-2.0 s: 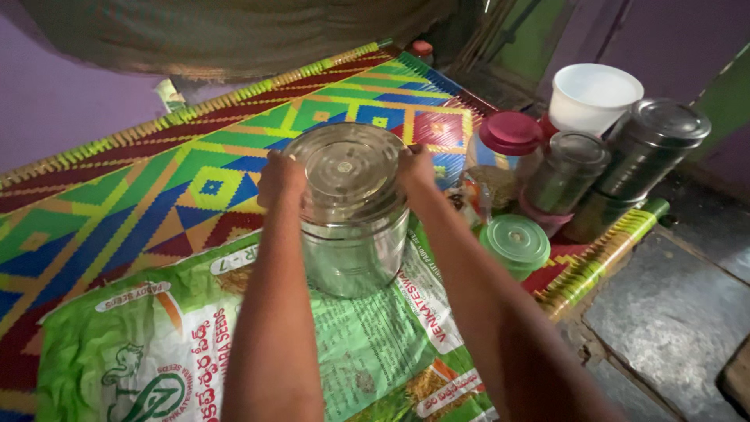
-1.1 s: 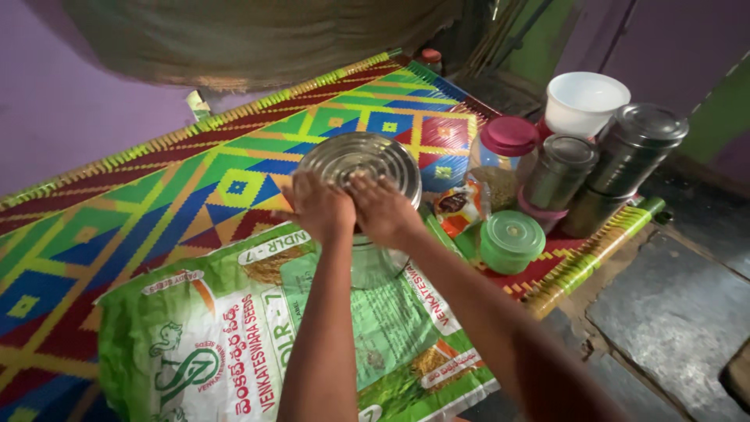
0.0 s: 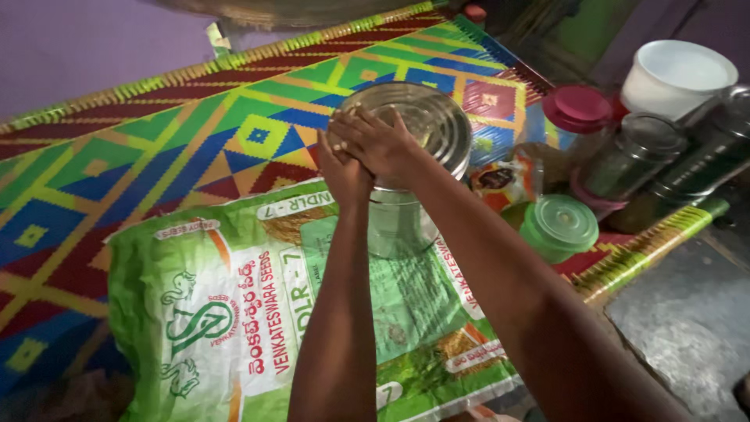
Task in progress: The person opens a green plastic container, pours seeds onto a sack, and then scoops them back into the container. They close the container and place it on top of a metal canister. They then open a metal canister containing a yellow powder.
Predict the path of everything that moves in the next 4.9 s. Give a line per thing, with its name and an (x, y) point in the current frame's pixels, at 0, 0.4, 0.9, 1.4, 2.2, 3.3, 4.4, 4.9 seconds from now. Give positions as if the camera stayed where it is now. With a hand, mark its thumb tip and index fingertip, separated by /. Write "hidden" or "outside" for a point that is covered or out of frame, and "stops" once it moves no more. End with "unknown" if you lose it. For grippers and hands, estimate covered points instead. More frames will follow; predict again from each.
large steel canister with lid: (400, 168) (400, 178) (403, 178) (395, 188) stops
left hand: (343, 147)/(321, 130) (356, 155)/(321, 133) (347, 153)/(327, 136) (336, 150)/(325, 145) (372, 146)/(344, 119) (458, 152)/(446, 126) (439, 82)/(408, 99) (418, 81)/(405, 99)
right hand: (345, 151)/(332, 125) (357, 111)/(361, 80) (439, 87)/(447, 106) (444, 99)/(459, 128) (453, 147)/(469, 144) (466, 143)/(458, 155) (478, 146)/(481, 131) (481, 150)/(482, 131)

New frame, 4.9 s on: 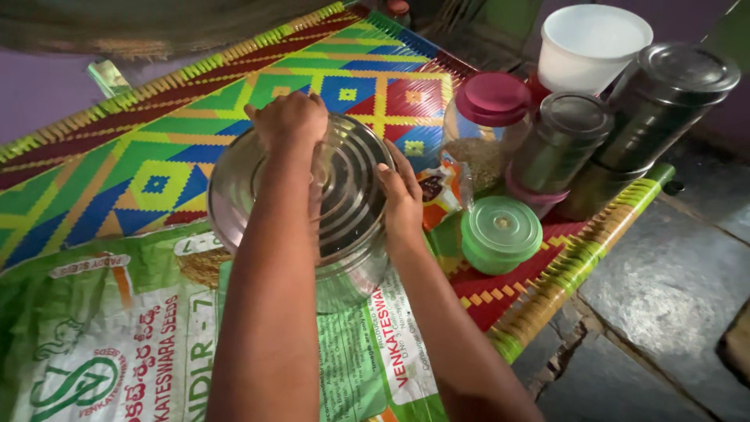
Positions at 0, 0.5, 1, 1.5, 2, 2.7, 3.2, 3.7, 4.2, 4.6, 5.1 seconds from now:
large steel canister with lid: (309, 211) (309, 217) (308, 217) (310, 216) (307, 218) (307, 232) stops
green plastic container: (499, 239) (499, 239) (499, 239) (492, 243) (484, 255) (251, 395) outside outside outside outside outside
green plastic lid: (504, 226) (504, 226) (504, 226) (496, 230) (488, 249) (247, 399) outside outside outside outside outside
left hand: (309, 94)/(304, 115) (352, 118)/(324, 97) (376, 191)/(367, 167) (356, 184)/(350, 174) (357, 184)/(348, 182) outside outside outside outside outside outside
right hand: (385, 166)/(388, 142) (387, 173)/(388, 148) (381, 171)/(382, 150) (499, 240)/(539, 253) (497, 273)/(514, 281) (292, 403)/(309, 380) outside/(254, 404) outside/(250, 402) outside/(233, 405) outside/(224, 421) outside/(259, 370)

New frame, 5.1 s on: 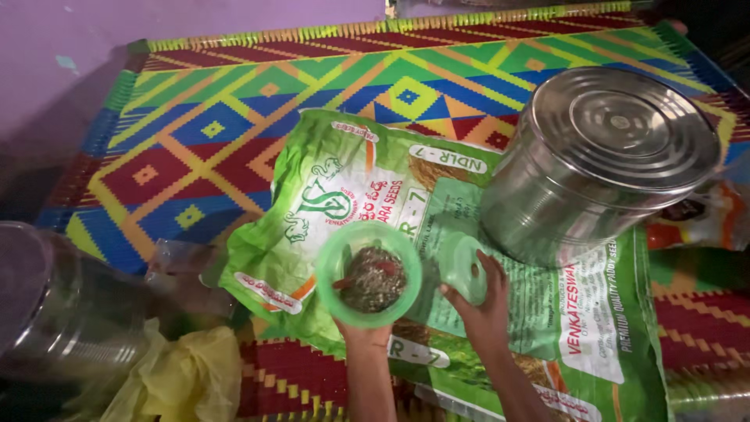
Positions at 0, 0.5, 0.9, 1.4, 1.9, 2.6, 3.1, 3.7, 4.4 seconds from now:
green plastic container: (368, 274) (385, 283) (427, 285) (443, 303) (422, 288) (322, 285) (373, 265) (322, 273) (376, 270)
green plastic lid: (464, 270) (460, 270) (445, 259) (445, 259) (445, 259) (445, 259) (445, 259) (445, 259) (447, 266)
small red spoon: (373, 272) (381, 280) (422, 284) (434, 289) (448, 294) (493, 269) (481, 268) hidden hidden
pile of dark seeds: (373, 281) (379, 285) (417, 291) (415, 292) (413, 293) (341, 280) (367, 276) (333, 282) (373, 273)
left hand: (333, 276)/(351, 252) (344, 280)/(361, 257) (376, 265)/(399, 256) (402, 267)/(422, 260) (369, 262)/(398, 259) (292, 296)/(304, 262) (320, 278)/(339, 255) (284, 292)/(302, 262) (322, 273)/(338, 255)
right hand: (447, 288)/(481, 253) (488, 278)/(480, 266) (458, 304)/(454, 289) (424, 328)/(420, 314) (450, 300)/(469, 296) (503, 279)/(506, 274) (490, 280)/(491, 274) (448, 295)/(445, 283) (464, 296)/(477, 278)

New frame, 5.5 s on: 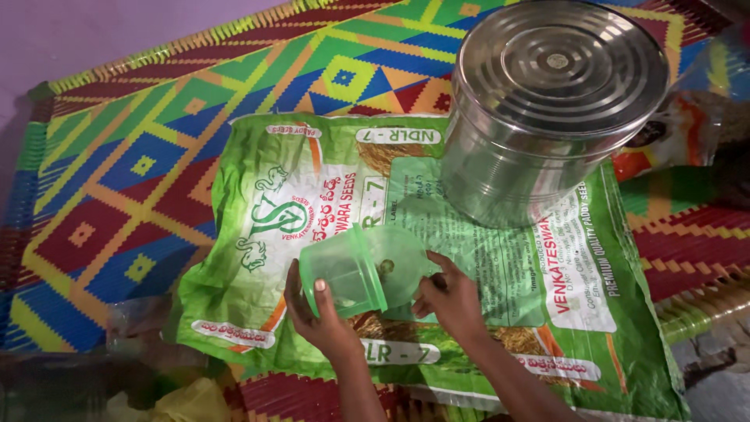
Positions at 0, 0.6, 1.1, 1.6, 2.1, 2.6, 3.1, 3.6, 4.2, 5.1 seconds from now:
green plastic container: (343, 274) (350, 274) (365, 274) (336, 275) (315, 280) (317, 274) (431, 227) (430, 230) (359, 295) (289, 276)
green plastic lid: (395, 265) (400, 275) (410, 281) (392, 275) (417, 240) stops
pile of dark seeds: (349, 287) (370, 290) (381, 282) (389, 276) (415, 243) (418, 237) stops
left hand: (320, 281)/(294, 267) (333, 287)/(300, 266) (368, 286)/(329, 263) (307, 293)/(289, 271) (261, 308)/(276, 282) (266, 305)/(280, 276) (250, 325)/(256, 288) (235, 346)/(238, 296) (231, 348)/(235, 281) (244, 319)/(261, 279)
right hand: (424, 283)/(427, 255) (418, 289)/(418, 260) (417, 288)/(420, 261) (419, 284)/(421, 259) (443, 266)/(455, 245) (408, 295)/(424, 259) (457, 267)/(436, 244) (453, 264)/(430, 243) (447, 304)/(424, 304) (399, 296)/(394, 286)

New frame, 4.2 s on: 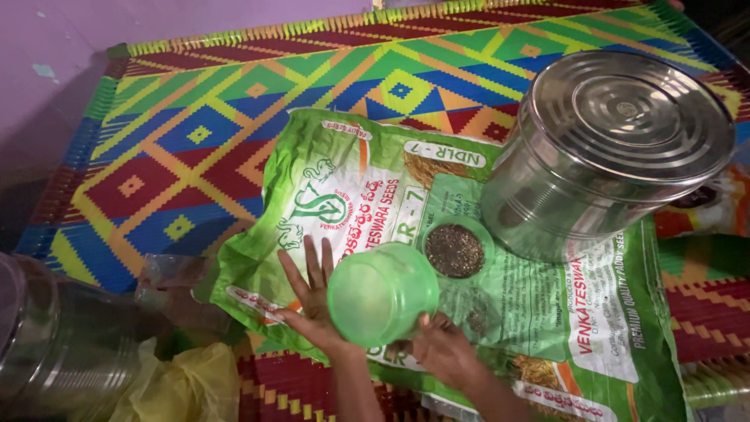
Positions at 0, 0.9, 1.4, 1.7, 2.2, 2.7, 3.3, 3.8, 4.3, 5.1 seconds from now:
green plastic container: (382, 294) (329, 260) (441, 269) (440, 270) (423, 298) (388, 268) (367, 268) (394, 280) (411, 282) (409, 270)
left hand: (275, 315)/(283, 254) (285, 292)/(300, 259) (387, 275)/(389, 242) (380, 274)/(389, 236) (371, 273)/(387, 242) (357, 266)/(368, 283) (314, 273)/(331, 263) (340, 266)/(360, 270) (362, 262)/(375, 272) (383, 269)/(387, 281)
right hand: (469, 319)/(445, 315) (427, 301)/(422, 291) (415, 320)/(440, 276) (427, 316)/(470, 264) (431, 312)/(439, 286) (469, 275)/(482, 251) (394, 332)/(411, 280) (396, 342)/(405, 289) (427, 311)/(434, 276) (406, 327)/(404, 293)

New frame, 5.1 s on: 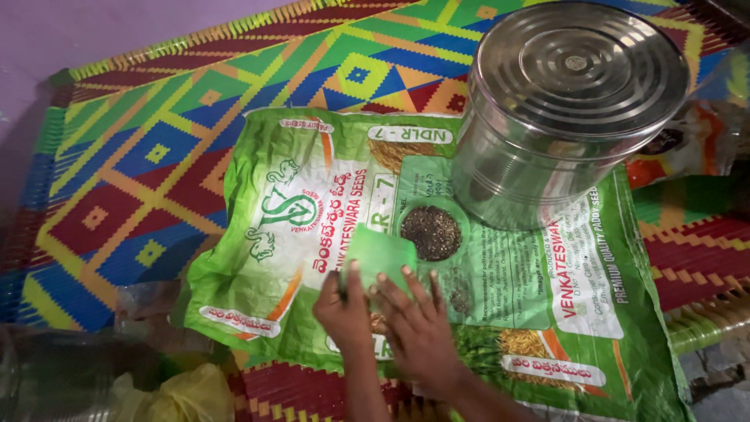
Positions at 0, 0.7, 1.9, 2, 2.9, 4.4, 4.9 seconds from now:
green plastic container: (377, 265) (384, 296) (390, 288) (385, 288) (376, 282) (390, 287) (377, 285)
left hand: (352, 267)/(358, 279) (348, 293)/(346, 286) (366, 283)/(358, 285) (359, 286)/(345, 279) (352, 276)/(350, 283) (380, 279)/(365, 293) (324, 274)/(329, 268)
right hand: (380, 323)/(372, 290) (429, 277)/(395, 276) (381, 325)/(393, 267) (396, 310)/(408, 253) (378, 334)/(382, 281) (398, 292)/(415, 261) (425, 270)/(393, 274)

